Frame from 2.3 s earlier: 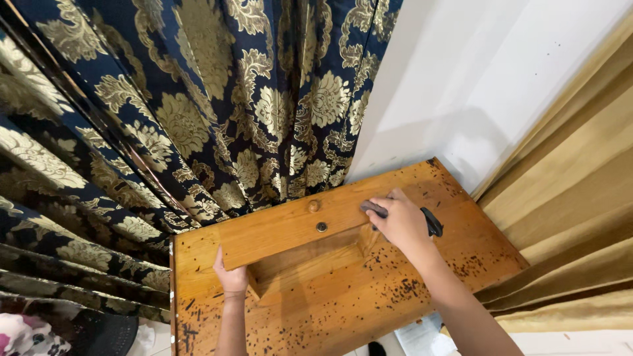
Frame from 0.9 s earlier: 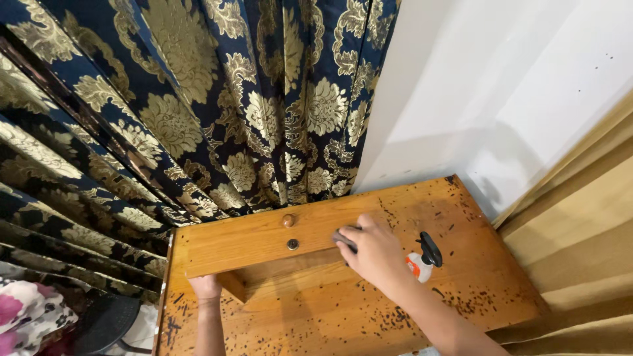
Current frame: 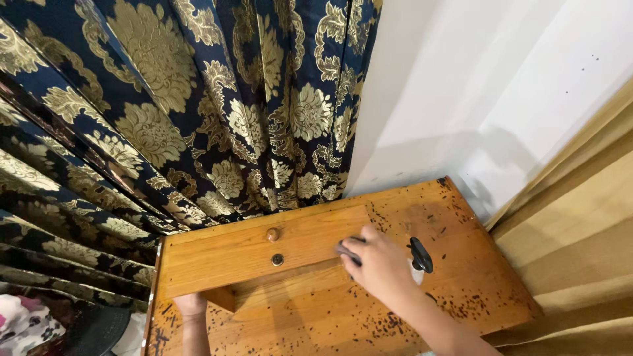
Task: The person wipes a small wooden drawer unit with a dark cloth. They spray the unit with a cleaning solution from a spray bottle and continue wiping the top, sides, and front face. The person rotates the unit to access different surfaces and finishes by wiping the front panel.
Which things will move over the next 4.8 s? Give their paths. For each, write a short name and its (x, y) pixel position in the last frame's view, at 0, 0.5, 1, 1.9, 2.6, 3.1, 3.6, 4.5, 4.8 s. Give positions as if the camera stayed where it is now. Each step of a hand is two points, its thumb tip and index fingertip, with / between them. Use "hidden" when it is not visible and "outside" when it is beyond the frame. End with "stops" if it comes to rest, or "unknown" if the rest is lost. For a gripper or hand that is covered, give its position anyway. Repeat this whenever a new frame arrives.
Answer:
wooden drawer: (271, 267) (273, 267) (270, 267) (277, 264) (276, 267) (283, 264) (283, 264) (270, 264) (308, 255)
dark gray cloth: (348, 253) (350, 221) (370, 240) (364, 196) (385, 246) (389, 270) (385, 288) (376, 322) (376, 301)
left hand: (198, 271)/(189, 255) (194, 269)/(187, 255) (194, 268)/(188, 255) (199, 266)/(194, 256) (195, 270)/(191, 258) (198, 292)/(178, 272) (311, 282)/(309, 265) (308, 265)/(304, 196) (265, 280)/(255, 207)
right hand: (344, 258)/(347, 244) (346, 227)/(348, 214) (366, 247)/(366, 230) (353, 201)/(356, 192) (373, 252)/(381, 233) (383, 266)/(384, 243) (387, 270)/(381, 266) (368, 293)/(363, 289) (370, 273)/(369, 276)

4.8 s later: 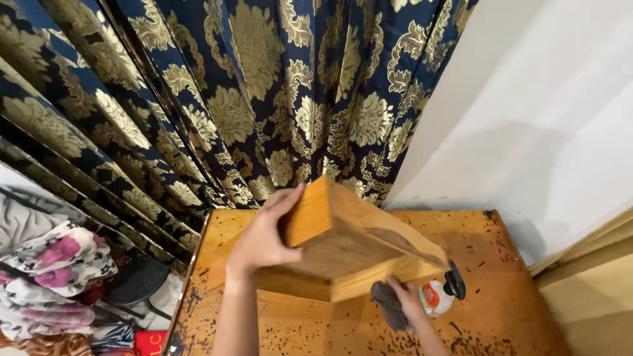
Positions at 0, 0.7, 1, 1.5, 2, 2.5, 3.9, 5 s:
wooden drawer: (334, 245) (320, 267) (311, 271) (302, 272) (300, 266) (300, 267) (302, 272) (305, 268)
dark gray cloth: (390, 305) (388, 291) (378, 295) (381, 307) (362, 315) (313, 303) (203, 238) (213, 245)
left hand: (301, 251)/(303, 185) (228, 293)/(218, 250) (223, 293)/(214, 257) (221, 287)/(213, 256) (222, 283)/(215, 251) (218, 289)/(207, 250) (216, 289)/(201, 249) (222, 280)/(205, 243)
right hand: (389, 276)/(387, 280) (390, 263)/(397, 278) (380, 265)/(396, 285) (374, 278)/(388, 278) (369, 288)/(349, 299) (312, 280)/(301, 277) (203, 251)/(201, 251) (213, 255)/(209, 237)

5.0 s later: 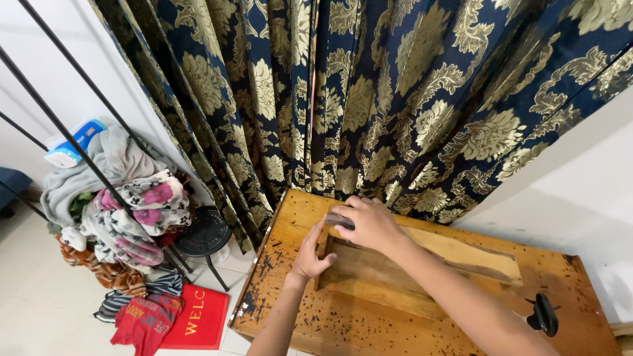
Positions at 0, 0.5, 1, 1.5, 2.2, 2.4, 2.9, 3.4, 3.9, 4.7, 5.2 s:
dark gray cloth: (340, 221) (338, 226) (344, 209) (338, 221) (349, 220) (345, 229) (335, 206) (353, 226) (333, 218) (341, 236) (339, 211)
right hand: (340, 230)/(337, 212) (335, 232)/(332, 220) (343, 213)/(342, 204) (338, 227)/(333, 222) (352, 226)/(345, 216) (345, 234)/(341, 226) (332, 210)/(332, 203) (352, 231)/(349, 222) (332, 222)/(331, 213) (337, 240)/(339, 230) (337, 215)/(338, 207)

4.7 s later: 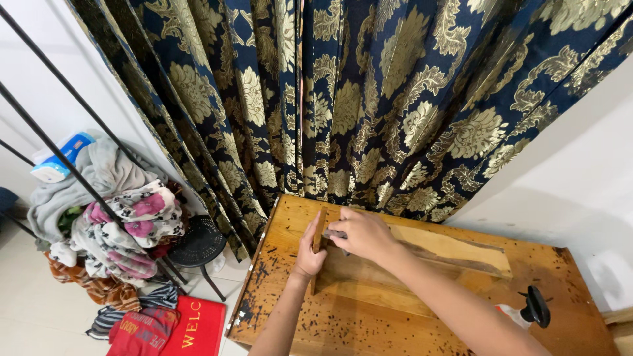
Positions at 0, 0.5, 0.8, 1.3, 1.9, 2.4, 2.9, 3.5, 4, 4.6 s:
dark gray cloth: (335, 235) (332, 211) (353, 217) (335, 226) (357, 220) (351, 239) (349, 217) (374, 231) (351, 218) (387, 232)
right hand: (331, 239)/(333, 230) (330, 215)/(331, 207) (349, 225)/(350, 213) (336, 228)/(334, 224) (357, 224)/(353, 218) (349, 243)/(347, 235) (348, 220)/(345, 213) (375, 238)/(371, 229) (351, 222)/(349, 213) (388, 238)/(383, 228)

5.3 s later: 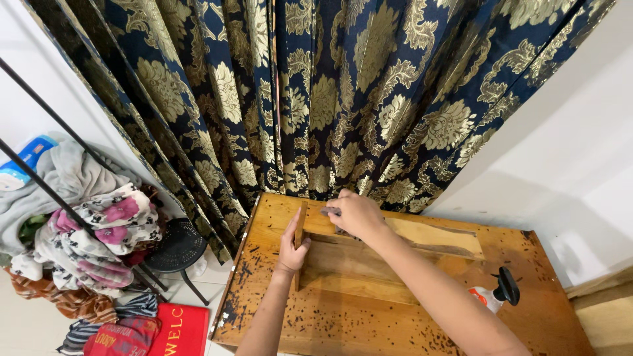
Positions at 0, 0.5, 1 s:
dark gray cloth: (331, 212) (363, 220) (329, 225)
right hand: (331, 214)/(329, 207) (362, 225)/(359, 216) (327, 228)/(325, 222)

